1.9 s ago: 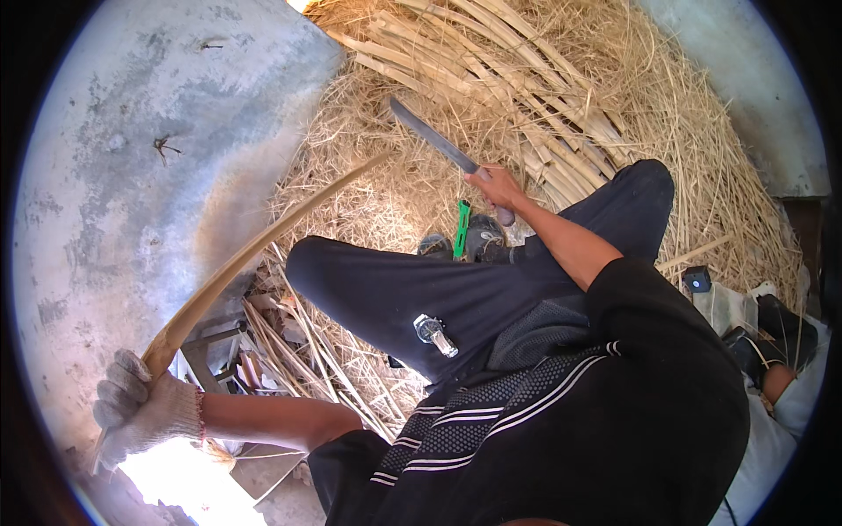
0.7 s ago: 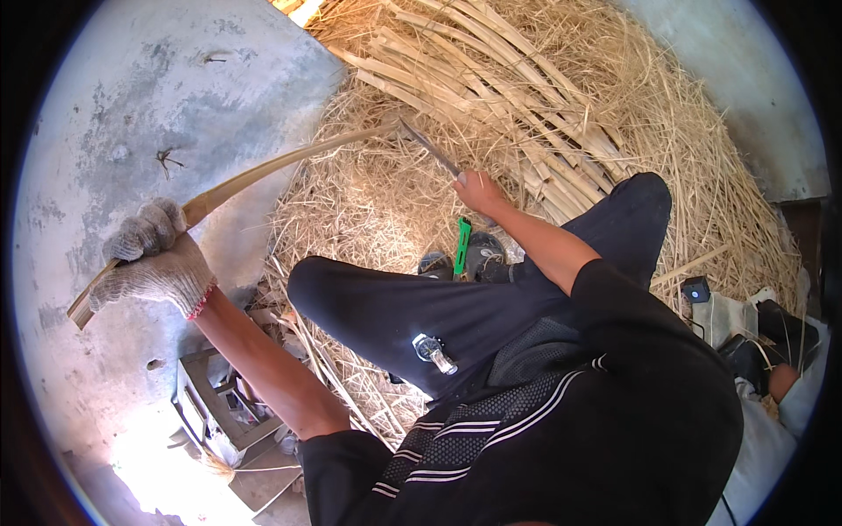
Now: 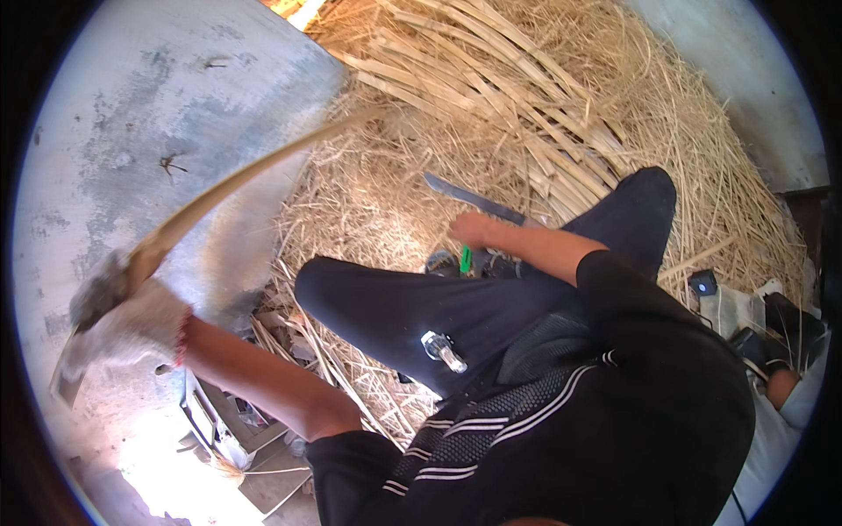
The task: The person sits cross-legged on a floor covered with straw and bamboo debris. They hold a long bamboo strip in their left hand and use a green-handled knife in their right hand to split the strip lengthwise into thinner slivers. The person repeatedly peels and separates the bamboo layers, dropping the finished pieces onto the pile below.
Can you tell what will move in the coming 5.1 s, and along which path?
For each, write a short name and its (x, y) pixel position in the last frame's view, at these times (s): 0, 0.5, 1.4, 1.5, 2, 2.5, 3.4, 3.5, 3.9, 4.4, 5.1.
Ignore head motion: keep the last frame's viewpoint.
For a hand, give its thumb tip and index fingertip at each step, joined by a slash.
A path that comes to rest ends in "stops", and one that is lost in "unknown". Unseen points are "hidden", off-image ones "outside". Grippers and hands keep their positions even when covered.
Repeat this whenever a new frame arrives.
long bamboo strip: (217, 195) (237, 176) (232, 212) (228, 233) (209, 323) (210, 321) (247, 344) (240, 357) (219, 392) (254, 383) (266, 360)
green-handled utility knife: (466, 255) (448, 226) (396, 183) (384, 192) (342, 261) (338, 275) (334, 296) (335, 300) (322, 312) (328, 328) (338, 291)
left hand: (83, 391)/(92, 302) (85, 310)/(122, 250) (138, 216)/(155, 217) (143, 234)/(161, 229) (99, 412)/(112, 381) (116, 452)/(145, 389) (197, 469)/(203, 378) (185, 476)/(189, 386) (151, 502)/(180, 452) (164, 484)/(219, 491) (166, 480)/(215, 486)
right hand: (463, 239)/(459, 237) (464, 230)/(468, 224) (422, 196)/(408, 187) (410, 207)/(401, 191) (364, 273)/(362, 254) (363, 288)/(367, 272) (353, 304)/(359, 287) (353, 308)/(358, 292) (336, 306)/(338, 324) (343, 332)/(352, 314) (348, 294)/(356, 283)

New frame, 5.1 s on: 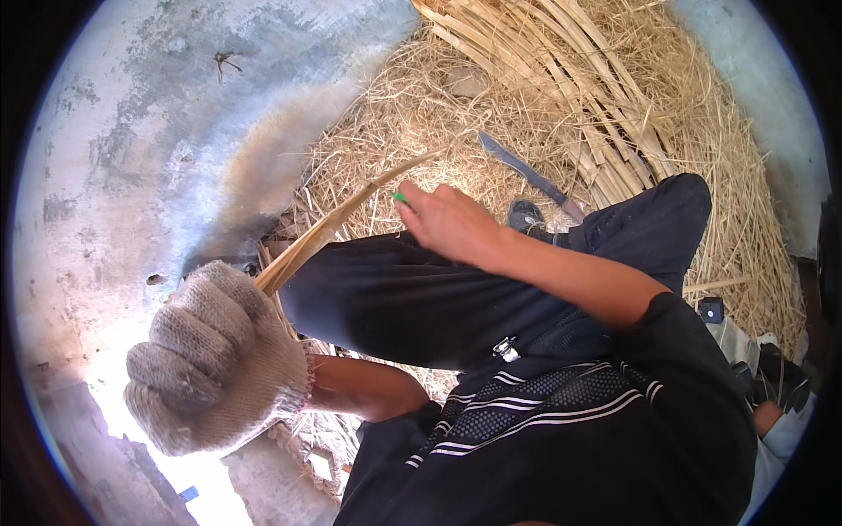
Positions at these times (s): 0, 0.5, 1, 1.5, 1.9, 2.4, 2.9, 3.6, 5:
long bamboo strip: (329, 225) (321, 234) (315, 233) (320, 246) (320, 252) (318, 245) (311, 231) (334, 224) (296, 181)
green-handled utility knife: (400, 199) (380, 212) (371, 222) (480, 201) (401, 207) (404, 190) (462, 166) (481, 198) (408, 182)
left hand: (130, 368)/(198, 391) (137, 366)/(195, 390) (142, 386)/(202, 400) (158, 385)/(216, 399) (160, 402)/(223, 416) (149, 383)/(209, 404) (131, 374)/(199, 394) (145, 374)/(215, 386) (100, 295)/(144, 308)
right hand: (402, 209)/(411, 202) (389, 224)/(398, 213) (374, 229)/(383, 218) (478, 198)/(487, 199) (400, 217)/(413, 208) (409, 197)/(418, 192) (460, 173)/(467, 172) (481, 205)/(487, 204) (402, 195)/(413, 191)

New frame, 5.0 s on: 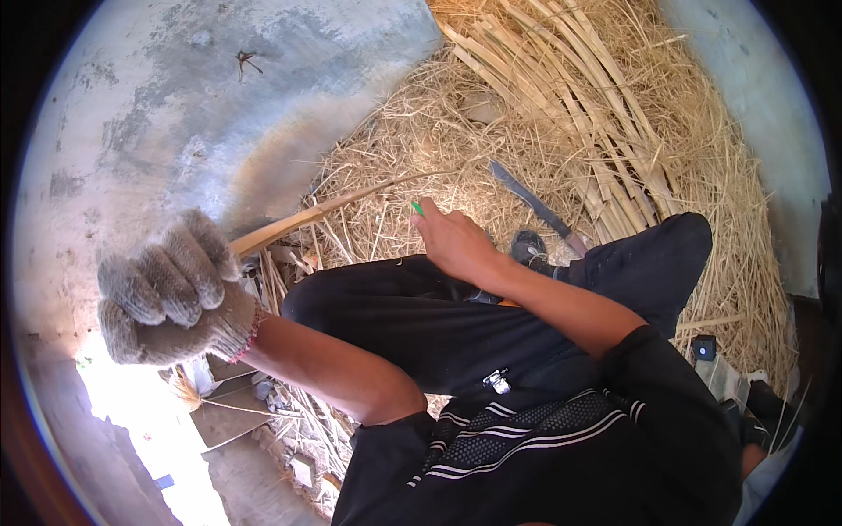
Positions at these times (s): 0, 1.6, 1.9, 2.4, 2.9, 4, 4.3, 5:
long bamboo strip: (316, 212) (328, 225) (362, 221) (363, 211) (343, 218) (365, 264) (372, 258) (357, 273)
green-handled utility knife: (418, 209) (395, 219) (392, 222) (475, 221) (390, 198) (397, 243) (398, 235) (413, 219)
left hand: (110, 306)/(156, 324) (121, 321)/(172, 352) (151, 335)/(191, 359) (115, 258)/(176, 277) (111, 287)/(156, 308) (120, 382)/(169, 346) (121, 414)/(200, 385) (122, 401)/(199, 409)
right hand: (412, 222)/(422, 218) (394, 231)/(409, 231) (393, 236)/(407, 230) (478, 230)/(480, 224) (393, 207)/(402, 197) (409, 262)/(413, 244) (412, 253)/(420, 239) (435, 226)/(441, 219)

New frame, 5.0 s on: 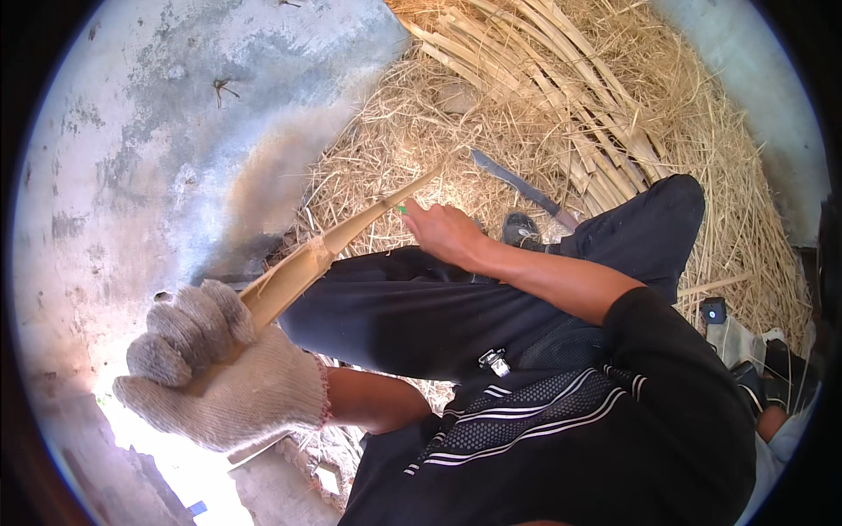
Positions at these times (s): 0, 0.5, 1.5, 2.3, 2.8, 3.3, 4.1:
green-handled utility knife: (403, 209) (426, 200) (414, 200) (415, 207) (424, 202) (417, 194) (483, 155)
left hand: (123, 368)/(187, 371) (129, 375)/(192, 385) (134, 361)/(198, 381) (143, 365)/(203, 383) (150, 381)/(212, 397) (141, 362)/(189, 376) (157, 377)/(191, 371)
right hand: (425, 214)/(431, 207) (437, 213)/(435, 206) (418, 215)/(426, 203) (418, 221)/(426, 213) (439, 211)/(439, 202) (424, 203)/(434, 200) (489, 164)/(494, 167)

